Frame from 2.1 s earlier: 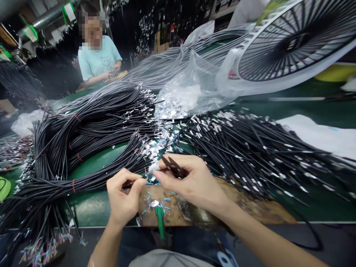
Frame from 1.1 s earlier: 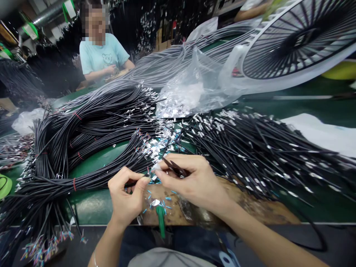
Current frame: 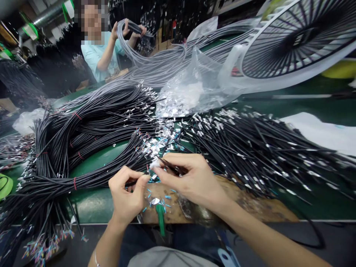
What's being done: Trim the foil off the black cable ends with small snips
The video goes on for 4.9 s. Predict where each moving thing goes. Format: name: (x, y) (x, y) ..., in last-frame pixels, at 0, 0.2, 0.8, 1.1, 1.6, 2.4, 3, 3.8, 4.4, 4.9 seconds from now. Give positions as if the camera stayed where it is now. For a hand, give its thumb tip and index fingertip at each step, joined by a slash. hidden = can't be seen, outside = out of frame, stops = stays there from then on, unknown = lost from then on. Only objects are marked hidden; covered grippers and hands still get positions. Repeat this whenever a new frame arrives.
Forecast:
small dark snips: (173, 168) (174, 171) (213, 154) (194, 167) (187, 155) (175, 168) (182, 174) (174, 171) (176, 170) (175, 179)
black cable with stripped end: (132, 183) (134, 182) (142, 192) (139, 181) (134, 163) (138, 176) (138, 174) (134, 176) (131, 172) (133, 178)
left hand: (145, 174)/(145, 183) (145, 174)/(145, 182) (139, 173)/(143, 183) (140, 172)/(142, 173) (137, 161)/(138, 157) (144, 168)/(149, 168) (141, 167)/(150, 169) (136, 165)/(141, 170) (140, 164)/(145, 172) (144, 168)/(147, 188)
right hand: (157, 166)/(161, 178) (158, 169)/(165, 182) (182, 157)/(183, 163) (174, 164)/(189, 179) (167, 150)/(170, 166) (151, 161)/(159, 175) (158, 166)/(156, 170) (154, 164)/(147, 167) (154, 162)/(148, 166) (162, 170)/(145, 165)

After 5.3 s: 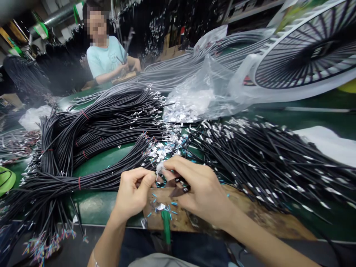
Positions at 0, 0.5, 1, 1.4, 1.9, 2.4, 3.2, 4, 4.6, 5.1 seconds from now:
small dark snips: (180, 186) (188, 175) (191, 175) (188, 171) (187, 176) (186, 176) (188, 168) (186, 174) (188, 178) (189, 179)
black cable with stripped end: (141, 180) (148, 181) (141, 176) (143, 181) (157, 178) (140, 179) (141, 182) (139, 177) (141, 177) (138, 180)
left hand: (156, 174)/(158, 189) (154, 173)/(156, 179) (151, 169)/(154, 182) (162, 176)/(156, 187) (155, 173)/(159, 186) (150, 169)/(155, 174) (156, 177)/(158, 177) (149, 171)/(152, 167) (151, 172)/(152, 167) (145, 170)/(151, 183)
right hand: (174, 177)/(165, 181) (171, 172)/(174, 183) (167, 168)/(163, 175) (164, 170)/(164, 179) (170, 171)/(172, 182) (163, 168)/(159, 173) (164, 169)/(172, 182) (168, 167)/(155, 162) (166, 167)/(156, 173) (167, 169)/(157, 172)

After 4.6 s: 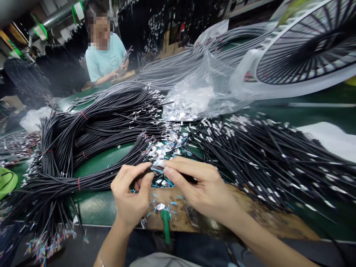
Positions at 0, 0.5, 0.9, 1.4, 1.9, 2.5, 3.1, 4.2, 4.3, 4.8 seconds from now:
small dark snips: (186, 178) (187, 180) (185, 174) (177, 165) (183, 166) (179, 168) (179, 163) (191, 175) (188, 174) (183, 178)
left hand: (149, 172)/(150, 167) (144, 170)/(150, 183) (150, 175)/(153, 187) (154, 174)/(155, 178) (150, 174)/(154, 184) (150, 171)/(153, 189) (151, 173)/(155, 183) (154, 174)/(155, 175) (156, 177)/(154, 177) (150, 175)/(150, 177)
right hand: (164, 168)/(154, 173) (164, 169)/(155, 173) (163, 166)/(166, 174) (159, 165)/(167, 174) (160, 165)/(170, 175) (162, 169)/(167, 179) (157, 161)/(167, 170) (165, 166)/(159, 169) (162, 166)/(157, 170) (162, 172)/(150, 174)

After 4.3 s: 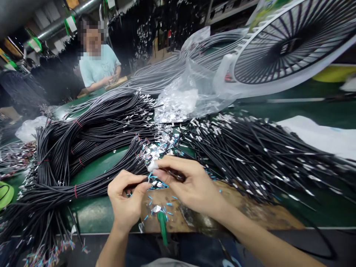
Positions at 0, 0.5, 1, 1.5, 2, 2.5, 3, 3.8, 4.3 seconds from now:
small dark snips: (177, 175) (172, 179) (174, 179) (174, 179) (167, 176) (168, 169) (180, 164) (167, 171) (169, 170)
black cable with stripped end: (135, 185) (132, 184) (129, 184) (131, 184) (131, 188) (132, 187) (128, 189) (128, 188) (130, 186)
left hand: (148, 180)/(148, 180) (143, 178)/(143, 180) (139, 177)/(142, 184) (138, 177)/(145, 186) (140, 178)/(143, 198) (143, 178)/(146, 193) (138, 178)/(140, 198) (137, 179)/(142, 195) (141, 181)/(144, 181)
right hand: (153, 169)/(149, 173) (153, 175)/(142, 178) (153, 174)/(142, 178) (154, 174)/(143, 178) (148, 172)/(149, 176) (144, 178)/(157, 189) (164, 154)/(166, 166) (147, 167)/(148, 173) (149, 173)/(159, 185)

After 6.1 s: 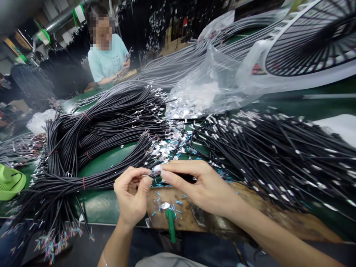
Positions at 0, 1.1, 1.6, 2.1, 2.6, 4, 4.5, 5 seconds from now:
small dark snips: (186, 177) (187, 175) (188, 170) (180, 166) (180, 163) (181, 164) (215, 152) (194, 165)
black cable with stripped end: (139, 178) (138, 178) (137, 177) (140, 179) (142, 179) (142, 180) (148, 173) (144, 175)
left hand: (150, 174)/(153, 174) (147, 168)/(153, 177) (152, 168)/(153, 181) (154, 172)/(156, 180) (152, 170)/(157, 180) (157, 168)/(152, 189) (157, 163)/(146, 186) (162, 171)/(160, 179)
right hand: (161, 170)/(155, 183) (163, 167)/(155, 168) (163, 164)/(166, 170) (157, 166)/(164, 174) (161, 168)/(167, 173) (161, 171)/(166, 177) (185, 152)/(185, 164) (169, 162)/(174, 172)

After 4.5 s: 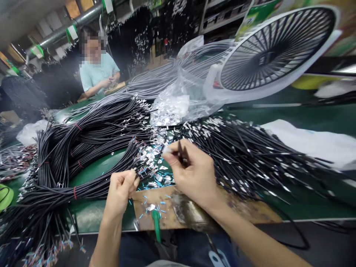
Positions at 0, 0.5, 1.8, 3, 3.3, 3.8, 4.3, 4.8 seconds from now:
small dark snips: (182, 155) (169, 167) (168, 175) (170, 175) (169, 174) (165, 169) (162, 172) (168, 170)
black cable with stripped end: (133, 177) (130, 179) (133, 181) (132, 176) (135, 187) (137, 186) (133, 187) (130, 187)
left hand: (140, 167)/(132, 189) (145, 175)/(145, 182) (135, 173)/(139, 173) (133, 166)/(139, 187) (144, 178)/(149, 187) (145, 182)/(149, 189) (143, 179)/(145, 193) (137, 179)/(143, 194)
right hand: (161, 156)/(161, 167) (150, 165)/(154, 174) (152, 169)/(145, 170) (151, 170)/(147, 172) (149, 169)/(157, 176) (148, 176)/(157, 184) (156, 169)/(161, 178) (149, 170)/(155, 182)

